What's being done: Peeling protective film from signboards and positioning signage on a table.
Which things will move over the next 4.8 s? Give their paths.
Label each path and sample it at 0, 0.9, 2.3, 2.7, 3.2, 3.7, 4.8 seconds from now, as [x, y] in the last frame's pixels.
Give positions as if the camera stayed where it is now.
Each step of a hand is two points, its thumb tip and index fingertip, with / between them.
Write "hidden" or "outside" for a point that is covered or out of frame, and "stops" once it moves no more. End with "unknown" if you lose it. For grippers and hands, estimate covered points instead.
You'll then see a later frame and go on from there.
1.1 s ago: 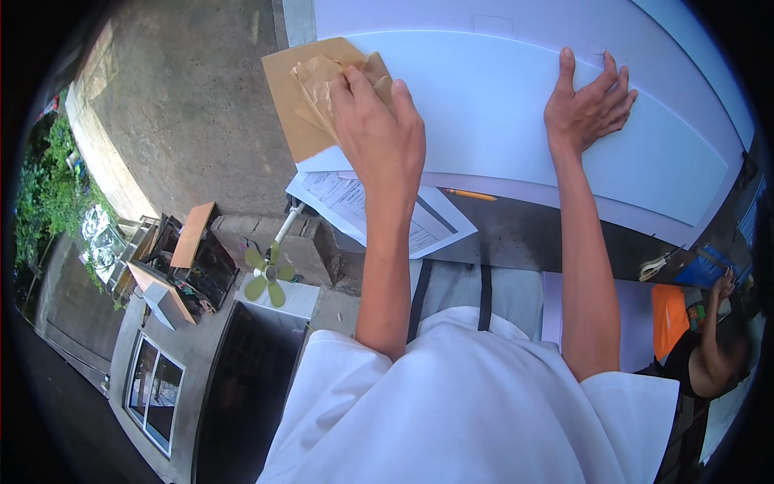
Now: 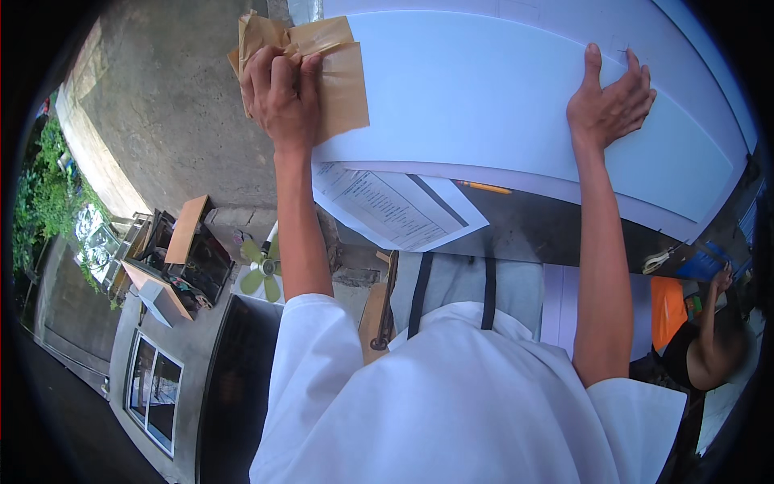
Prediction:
brown protective film: [308, 75] [271, 75] [215, 113] [95, 166] outside outside hidden
long white signboard: [502, 94] [502, 94] [502, 94] [502, 94] [502, 94] [502, 94] [632, 96]
left hand: [318, 56]/[297, 63] [344, 31]/[276, 12] [202, 108]/[203, 104] [78, 181]/[79, 179] outside [264, 78]/[278, 75] [201, 84]/[197, 81]
right hand: [583, 51]/[631, 51] [533, 27]/[571, 13] [388, 16]/outside [396, 13]/outside [402, 16]/outside [397, 20]/outside [723, 177]/[722, 186]

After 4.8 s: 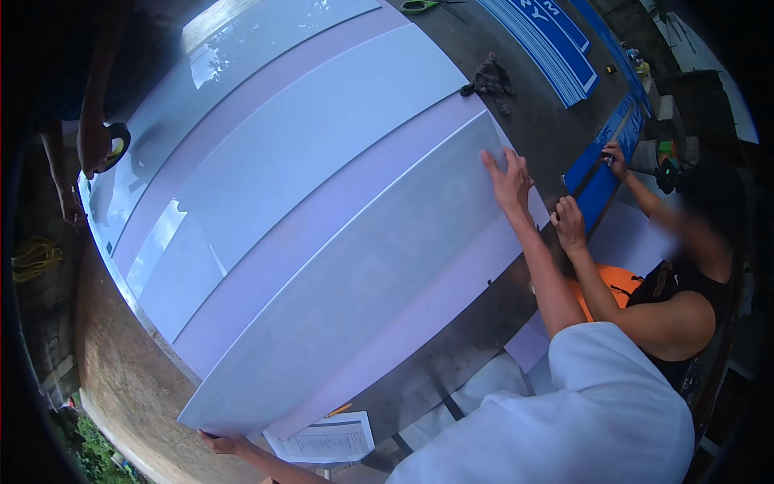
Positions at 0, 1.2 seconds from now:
long white signboard: [351, 269] [276, 163]
left hand: [200, 426]/[197, 422] [154, 292]/[141, 311]
right hand: [480, 154]/[501, 147] [426, 54]/[448, 52]

